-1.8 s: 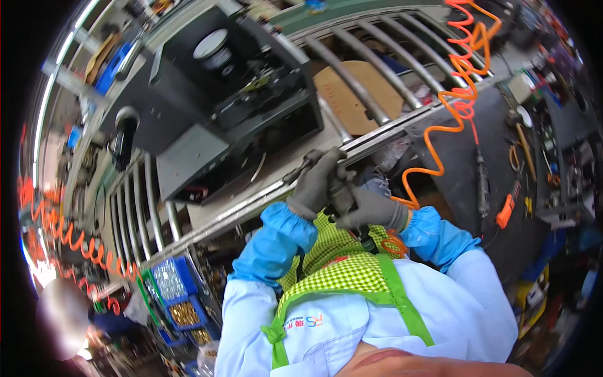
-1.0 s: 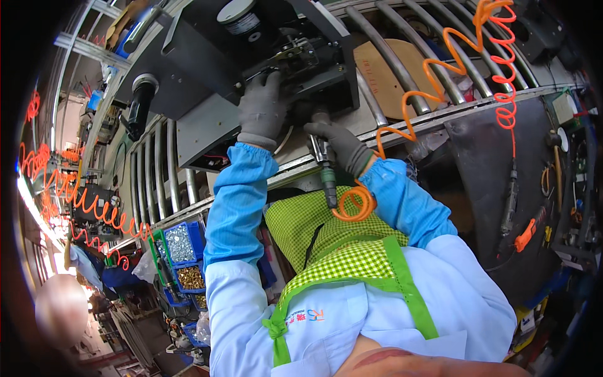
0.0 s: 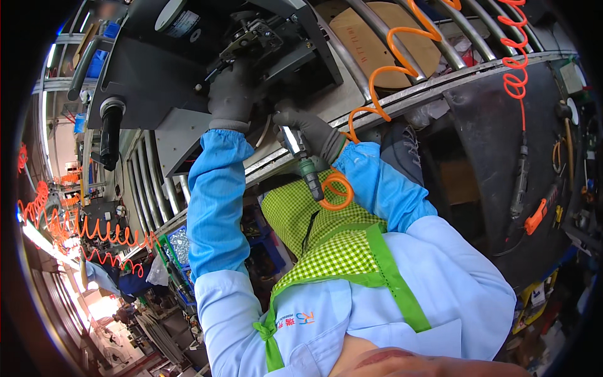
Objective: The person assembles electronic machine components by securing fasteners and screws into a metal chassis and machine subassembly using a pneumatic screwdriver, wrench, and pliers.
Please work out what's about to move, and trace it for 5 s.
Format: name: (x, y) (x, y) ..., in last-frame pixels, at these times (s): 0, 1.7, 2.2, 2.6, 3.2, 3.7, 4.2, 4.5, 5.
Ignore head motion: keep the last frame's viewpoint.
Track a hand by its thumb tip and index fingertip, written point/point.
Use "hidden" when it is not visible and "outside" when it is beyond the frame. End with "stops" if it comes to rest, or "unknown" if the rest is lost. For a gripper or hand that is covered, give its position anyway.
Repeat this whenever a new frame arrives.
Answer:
pneumatic ratchet wrench with orange coiled hose: (293, 139) (287, 141) (294, 139) (291, 138) (296, 136) (296, 134) (293, 134) (287, 136) (282, 133)
left hand: (267, 79)/(247, 65) (263, 78)/(248, 61) (263, 78)/(246, 63) (254, 73)/(246, 63) (265, 78)/(248, 62) (263, 79)/(247, 60) (261, 74)/(249, 63) (262, 79)/(248, 60) (258, 74)/(239, 60)
right hand: (278, 115)/(280, 123) (274, 114)/(278, 123) (277, 114)/(279, 122) (277, 112)/(279, 121) (279, 111)/(280, 123) (280, 108)/(281, 122) (280, 106)/(282, 119) (276, 114)/(274, 124) (266, 110)/(268, 121)

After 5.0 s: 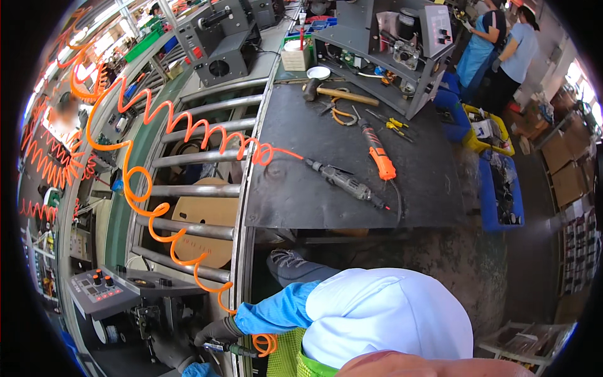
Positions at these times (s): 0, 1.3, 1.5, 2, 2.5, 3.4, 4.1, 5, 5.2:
pneumatic ratchet wrench with orange coiled hose: (217, 347) (215, 347) (215, 346) (226, 353) (223, 344) (224, 344) (223, 338) (234, 295) (229, 296)
left hand: (172, 329)/(155, 329) (160, 314)/(149, 312) (161, 312)/(150, 311) (179, 330)/(162, 329) (170, 330)/(159, 330) (174, 332)/(161, 333) (193, 331)/(180, 328) (181, 313)/(168, 315) (176, 312)/(166, 312)
right hand: (195, 344)/(203, 348) (195, 344)/(201, 348) (195, 344)/(201, 347) (212, 348)/(206, 350) (201, 341)/(208, 344) (203, 343)/(211, 347) (201, 338)/(212, 342) (232, 312)/(229, 292) (238, 306)/(224, 290)

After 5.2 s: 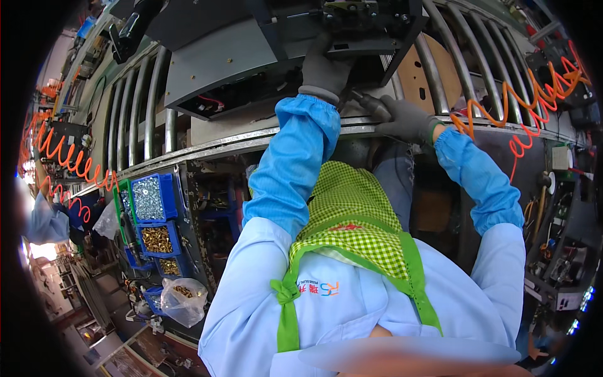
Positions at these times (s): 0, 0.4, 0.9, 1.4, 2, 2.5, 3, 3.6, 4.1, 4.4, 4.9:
left hand: (351, 49)/(339, 34) (357, 53)/(345, 37) (327, 34)/(350, 28) (325, 34)/(347, 29) (324, 34)/(347, 27) (331, 36)/(351, 28) (328, 35)/(349, 27) (327, 34)/(347, 28) (330, 35)/(348, 26) (329, 36)/(347, 28) (334, 36)/(356, 31)
right hand: (380, 128)/(385, 107) (362, 105)/(363, 87) (345, 52)/(354, 31) (340, 44)/(351, 28) (340, 44)/(350, 26) (342, 41)/(351, 26) (343, 39)/(353, 26) (343, 40)/(350, 26) (345, 40)/(354, 24) (346, 39)/(352, 25) (343, 35)/(350, 22)

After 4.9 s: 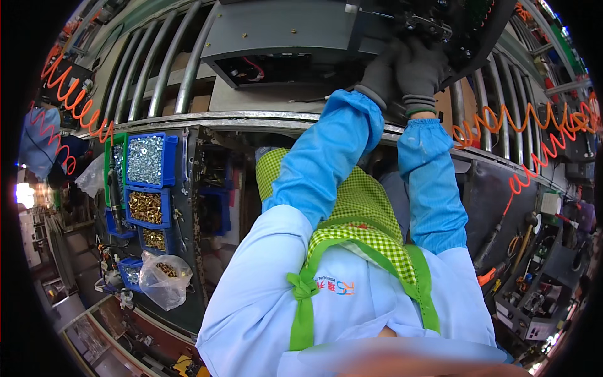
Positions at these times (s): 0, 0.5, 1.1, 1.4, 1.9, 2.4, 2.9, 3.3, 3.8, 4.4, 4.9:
pneumatic ratchet wrench with orange coiled hose: hidden hidden hidden hidden hidden hidden hidden (404, 111) (404, 111) (402, 130) (399, 146)
left hand: (390, 43)/(408, 44) (393, 40)/(411, 40) (391, 40)/(409, 40) (390, 40)/(407, 39) (393, 40)/(409, 40) (391, 41)/(408, 41) (392, 42)/(407, 41) (407, 59)/(406, 42) (404, 66)/(399, 43) (384, 96)/(381, 76) (373, 135)/(384, 120)
right hand: (399, 45)/(407, 35) (403, 49)/(413, 36) (404, 50)/(413, 40) (403, 49)/(412, 38) (403, 49)/(412, 38) (404, 51)/(411, 40) (402, 53)/(409, 45) (412, 70)/(424, 60) (420, 110)/(430, 97) (379, 112)/(384, 103) (393, 168)/(399, 153)

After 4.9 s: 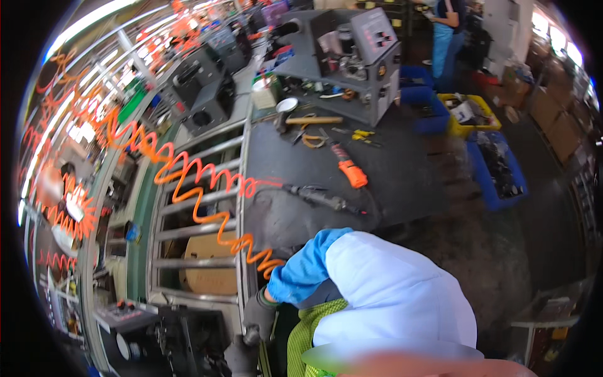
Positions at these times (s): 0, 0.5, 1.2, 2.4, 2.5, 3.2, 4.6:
pneumatic ratchet wrench with orange coiled hose: (254, 330) (267, 357) (245, 348) (238, 351) (238, 350) (253, 327) (227, 332)
left hand: (256, 345)/(242, 339) (267, 370)/(251, 359) (203, 349)/(182, 344) (195, 334)/(179, 338) (194, 333)/(178, 338) (191, 356)/(182, 359) (205, 354)/(191, 356)
right hand: (269, 339)/(260, 328) (286, 366)/(276, 363) (224, 348)/(234, 347) (216, 349)/(220, 349) (216, 349)/(220, 348) (246, 337)/(248, 329) (170, 361)/(155, 362)

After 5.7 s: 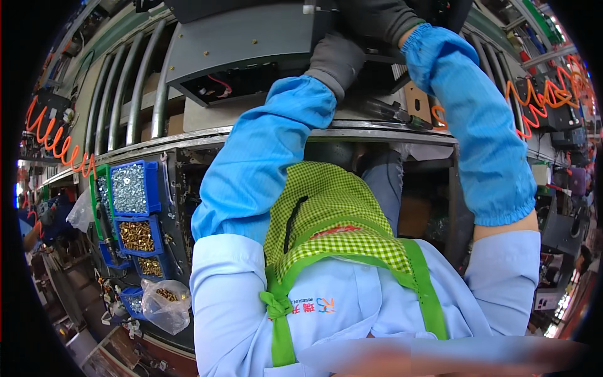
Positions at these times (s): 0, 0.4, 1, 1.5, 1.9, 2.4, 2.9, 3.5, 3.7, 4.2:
pneumatic ratchet wrench with orange coiled hose: (391, 112) (391, 112) (391, 112) (387, 113) (393, 115) (392, 117) (388, 116) (381, 115) (380, 118) (399, 140)
left hand: (348, 58)/(344, 56) (350, 49)/(344, 44) (358, 53)/(353, 38) (347, 44)/(348, 35) (349, 50)/(346, 33) (354, 50)/(350, 35) (354, 47)/(354, 35) (357, 48)/(358, 33) (356, 49)/(358, 33) (352, 47)/(354, 30)
right hand: (350, 7)/outside (363, 49)/(355, 31) (384, 125)/(387, 96) (386, 127)/(389, 109) (388, 131)/(388, 111) (387, 110)/(391, 111) (393, 110)/(392, 111) (376, 104)/(384, 101) (365, 113)/(370, 102) (379, 109)/(365, 128)

